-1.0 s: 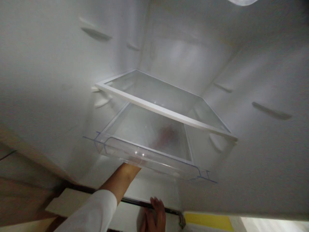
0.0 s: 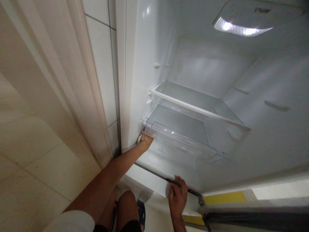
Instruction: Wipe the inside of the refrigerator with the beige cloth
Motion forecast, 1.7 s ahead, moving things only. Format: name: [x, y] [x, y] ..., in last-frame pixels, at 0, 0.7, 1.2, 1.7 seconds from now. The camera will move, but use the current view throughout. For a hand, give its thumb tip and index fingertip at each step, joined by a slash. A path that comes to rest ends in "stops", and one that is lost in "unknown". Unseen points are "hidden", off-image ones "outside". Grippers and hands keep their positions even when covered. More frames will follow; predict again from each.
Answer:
beige patterned cloth: [141, 137] [141, 146] [148, 137] hidden
left hand: [156, 139]/[154, 134] [146, 149]/[150, 145] [162, 139]/[164, 137] unknown
right hand: [174, 186]/[171, 184] [169, 189]/[167, 187] [168, 189]/[166, 186] [168, 191]/[165, 187]

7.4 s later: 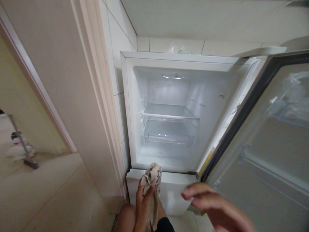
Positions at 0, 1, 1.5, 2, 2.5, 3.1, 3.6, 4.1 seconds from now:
beige patterned cloth: [152, 180] [157, 141] [158, 148] [159, 155] [155, 150] [181, 139] [166, 127] [159, 131]
left hand: [154, 185]/[150, 181] [152, 147]/[160, 145] [151, 150]/[137, 137] [155, 160]/[147, 151] [152, 158]/[144, 152] [168, 165]/[148, 146] [162, 142]/[162, 132] [162, 138]/[160, 134]
right hand: [199, 217]/[189, 196] [156, 154]/[161, 127] unknown

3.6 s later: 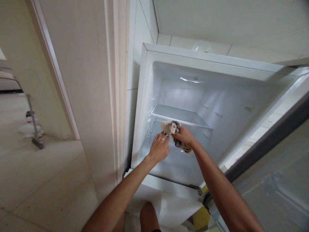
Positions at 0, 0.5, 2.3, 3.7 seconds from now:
beige patterned cloth: [175, 132] [164, 135] [185, 138] [162, 127]
left hand: [168, 147]/[169, 137] [168, 143]/[167, 137] stops
right hand: [172, 134]/[172, 130] [161, 136]/[157, 130] [179, 134]/[178, 132] [156, 123]/[155, 120]

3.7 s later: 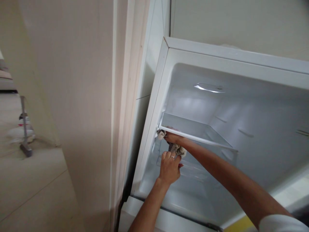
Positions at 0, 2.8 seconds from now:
beige patterned cloth: [171, 142] [211, 155]
right hand: [165, 137]/[162, 133] [208, 146]/[205, 148]

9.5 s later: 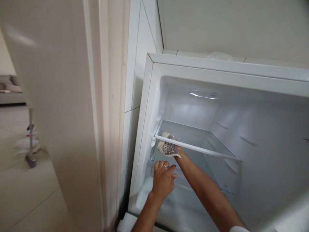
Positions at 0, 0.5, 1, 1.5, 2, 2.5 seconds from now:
beige patterned cloth: hidden hidden hidden outside [261, 226] outside
left hand: [175, 174]/[177, 168] [176, 176]/[174, 170] [171, 171]/[172, 158] outside/[171, 178] outside unknown

